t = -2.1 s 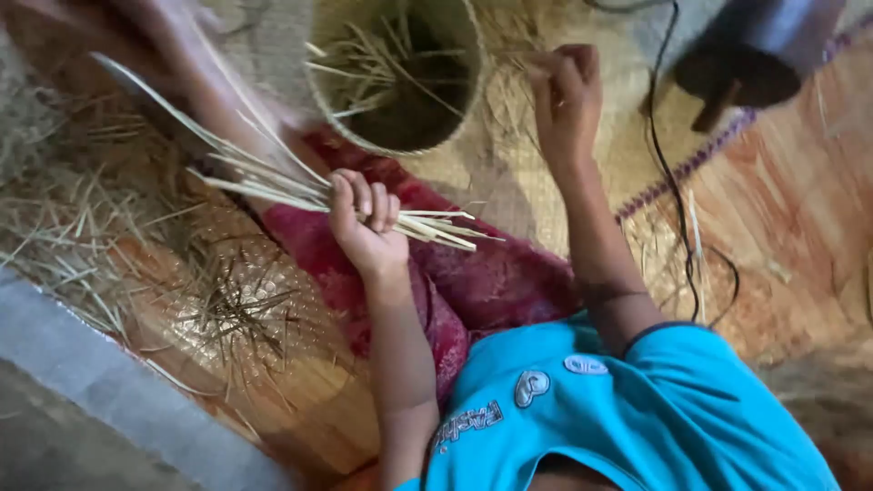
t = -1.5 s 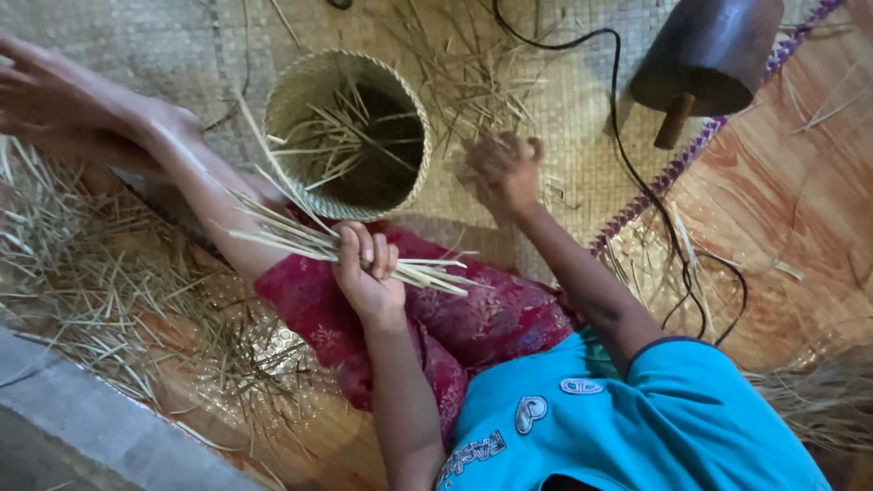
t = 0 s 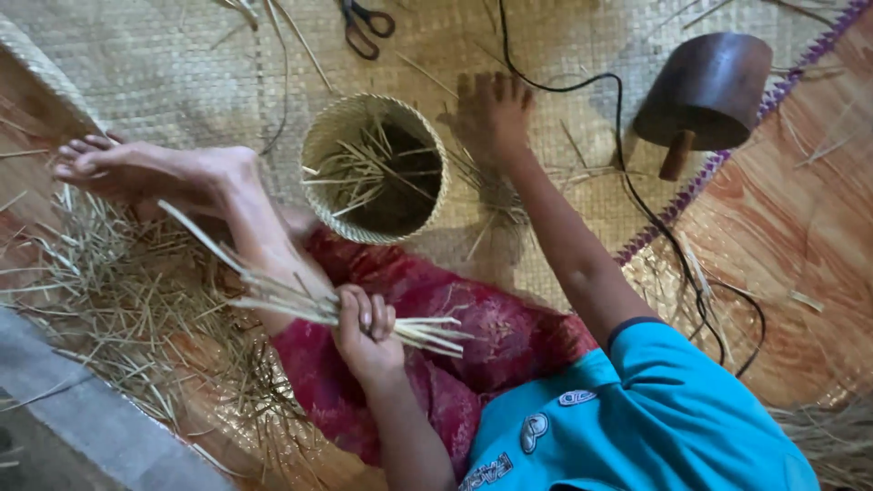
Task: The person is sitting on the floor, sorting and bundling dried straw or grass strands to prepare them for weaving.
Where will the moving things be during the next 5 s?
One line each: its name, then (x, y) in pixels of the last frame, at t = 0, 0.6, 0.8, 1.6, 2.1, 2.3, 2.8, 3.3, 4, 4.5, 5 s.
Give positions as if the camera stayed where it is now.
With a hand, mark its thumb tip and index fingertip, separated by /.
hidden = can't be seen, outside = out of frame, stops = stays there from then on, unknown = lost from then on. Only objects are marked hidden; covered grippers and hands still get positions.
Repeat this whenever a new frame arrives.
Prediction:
bundle of long straw strands: (348, 316) (342, 322) (343, 326) (344, 314) (334, 319) (336, 319) (334, 315) (333, 314) (344, 307) (361, 280) (336, 303)
single straw strand: hidden hidden hidden hidden hidden hidden (455, 148) (417, 158) hidden hidden hidden
single straw strand: hidden hidden hidden hidden hidden hidden hidden hidden (429, 153) (388, 251) hidden
left hand: (347, 296)/(354, 297) (345, 308)/(347, 296) (345, 313)/(353, 302) (347, 297)/(352, 296) (339, 299)/(346, 297) (338, 299)/(347, 294) (342, 291)/(348, 286) (336, 294)/(344, 288) (354, 291)/(359, 285) (403, 257)/(395, 254) (343, 275)/(340, 269)
right hand: (445, 117)/(461, 80) (486, 97)/(517, 76) (477, 83)/(505, 40) (546, 117)/(547, 111) (505, 129)/(515, 121) (516, 132)/(522, 128) (495, 156)/(497, 164) (441, 119)/(438, 113) (459, 142)/(452, 133) (423, 275)/(443, 282) (496, 140)/(500, 135)

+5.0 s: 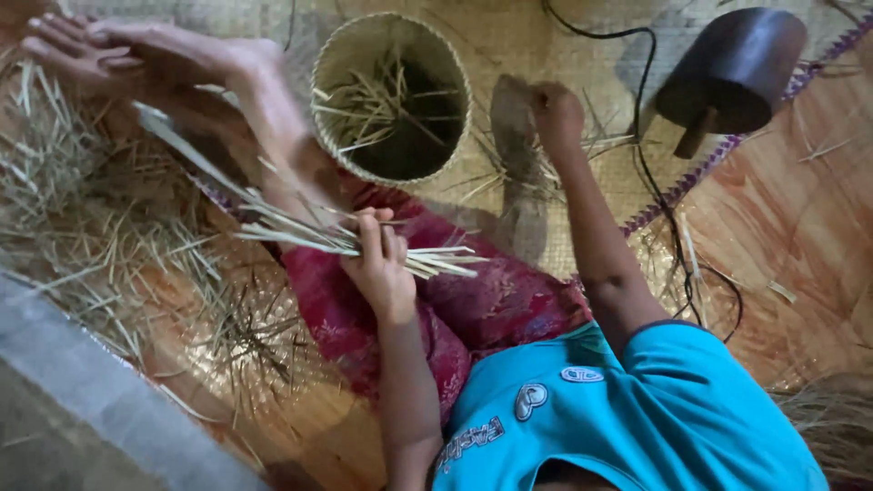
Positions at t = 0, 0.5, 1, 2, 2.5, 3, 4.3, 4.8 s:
bundle of long straw strands: (357, 244) (382, 231) (362, 238) (362, 236) (366, 229) (368, 234) (373, 235) (341, 243)
single straw strand: hidden hidden hidden (486, 7) (403, 67) hidden hidden hidden
left hand: (368, 215)/(365, 209) (403, 216)/(410, 209) (379, 215)/(384, 204) (369, 216)/(381, 210) (371, 206)/(382, 199) (370, 208)/(383, 201) (412, 197)/(399, 197) (357, 212)/(343, 194)
right hand: (527, 99)/(531, 95) (527, 102)/(531, 109) (457, 91)/(455, 76) (511, 64)/(506, 57) (461, 100)/(466, 96) (548, 130)/(553, 133) (474, 193)/(472, 193) (425, 107)/(430, 99)

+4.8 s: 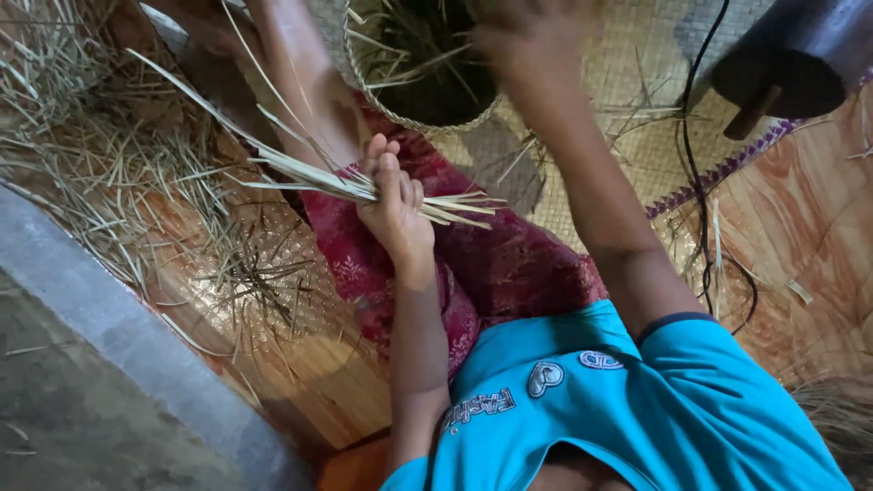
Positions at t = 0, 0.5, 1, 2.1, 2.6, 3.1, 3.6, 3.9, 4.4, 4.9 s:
bundle of long straw strands: (368, 194) (375, 185) (388, 186) (390, 185) (391, 185) (411, 188) (475, 185) (482, 185) (425, 187) (420, 186)
left hand: (389, 162)/(376, 139) (389, 159)/(385, 138) (400, 158)/(400, 141) (408, 159)/(410, 140) (408, 156)/(408, 139) (428, 165)/(433, 146) (526, 188)/(508, 165) (524, 192)/(519, 184) (447, 175)/(448, 164) (438, 173)/(454, 167)
right hand: (478, 51)/(485, 42) (557, 27)/(563, 17) (502, 67)/(515, 45) (582, 30)/(582, 32) (587, 50)/(599, 31) (586, 126)/(592, 123) (535, 162)/(547, 157) (531, 145)/(536, 148) (639, 104)/(641, 101) (593, 110)/(595, 102)

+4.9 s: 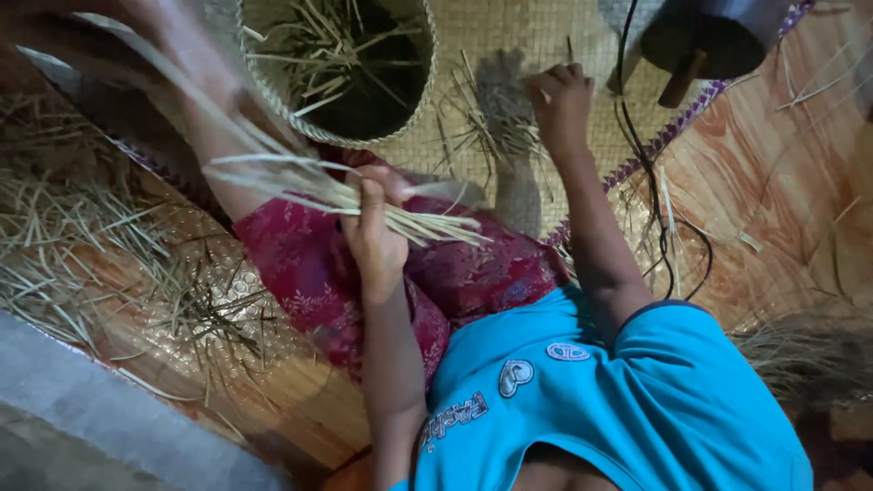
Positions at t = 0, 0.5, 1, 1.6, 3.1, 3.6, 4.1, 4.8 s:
bundle of long straw strands: (355, 202) (397, 184) (330, 216) (351, 196) (371, 203) (384, 187) (376, 193) (365, 202)
left hand: (371, 186)/(386, 177) (448, 174)/(431, 168) (362, 184)/(349, 170) (375, 162)/(375, 156) (403, 172)/(397, 179) (424, 164)/(417, 169) (416, 160)/(405, 161) (410, 173)/(397, 179)
right hand: (526, 96)/(526, 88) (451, 177)/(452, 179) (498, 106)/(491, 108) (464, 184)/(460, 185) (494, 170)/(490, 165) (472, 151)/(468, 167) (465, 187)/(460, 187) (487, 135)/(476, 134)

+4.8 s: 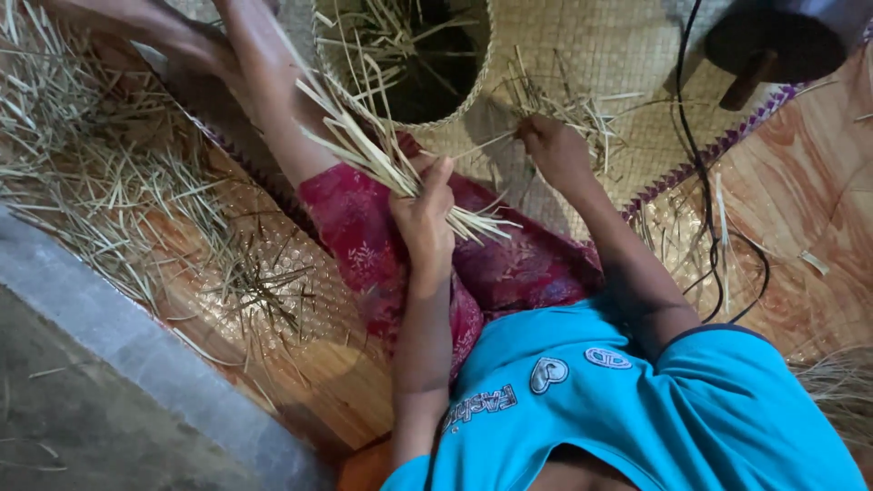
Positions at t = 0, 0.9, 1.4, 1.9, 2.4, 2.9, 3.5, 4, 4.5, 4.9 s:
bundle of long straw strands: (406, 187) (376, 189) (355, 204) (400, 220) (413, 227) (388, 235) (365, 263) (365, 245) (314, 277) (314, 239)
left hand: (453, 161)/(439, 167) (396, 155)/(398, 166) (359, 174)/(392, 170) (403, 199)/(424, 203) (462, 205)/(451, 198) (436, 216)/(422, 207) (393, 223)/(401, 237) (383, 217)/(383, 223) (319, 245)/(329, 250) (325, 216)/(331, 205)
right hand: (530, 134)/(519, 132) (497, 182)/(487, 164) (478, 168)/(475, 168) (519, 161)/(520, 170) (474, 205)/(486, 213) (438, 225)/(436, 218) (442, 237)/(443, 235) (454, 238)/(454, 235) (431, 63)/(444, 58) (529, 72)/(534, 57)

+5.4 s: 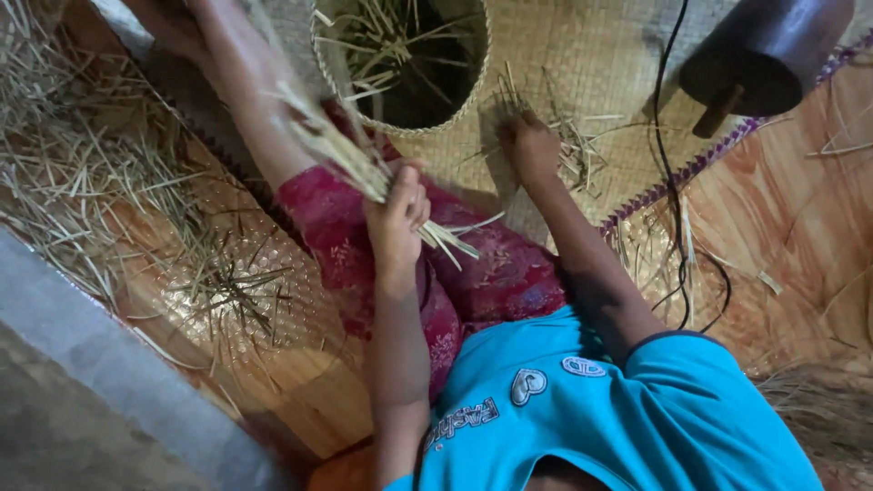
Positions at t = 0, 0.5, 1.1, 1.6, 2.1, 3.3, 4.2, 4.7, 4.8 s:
bundle of long straw strands: (382, 188) (427, 179) (358, 228) (387, 212) (339, 221) (418, 195) (373, 214) stops
left hand: (414, 177)/(420, 163) (474, 168)/(454, 158) (387, 193)/(380, 204) (414, 174)/(408, 192) (349, 196)/(358, 184) (468, 179)/(452, 166) (402, 188)/(394, 172) (386, 188)/(386, 172) (389, 187)/(388, 172)
right hand: (501, 136)/(509, 126) (483, 182)/(483, 179) (500, 142)/(501, 136) (445, 195)/(436, 186) (466, 88)/(464, 33) (490, 168)/(489, 163) (480, 133)/(484, 132) (522, 93)/(524, 83) (522, 110)/(521, 102)

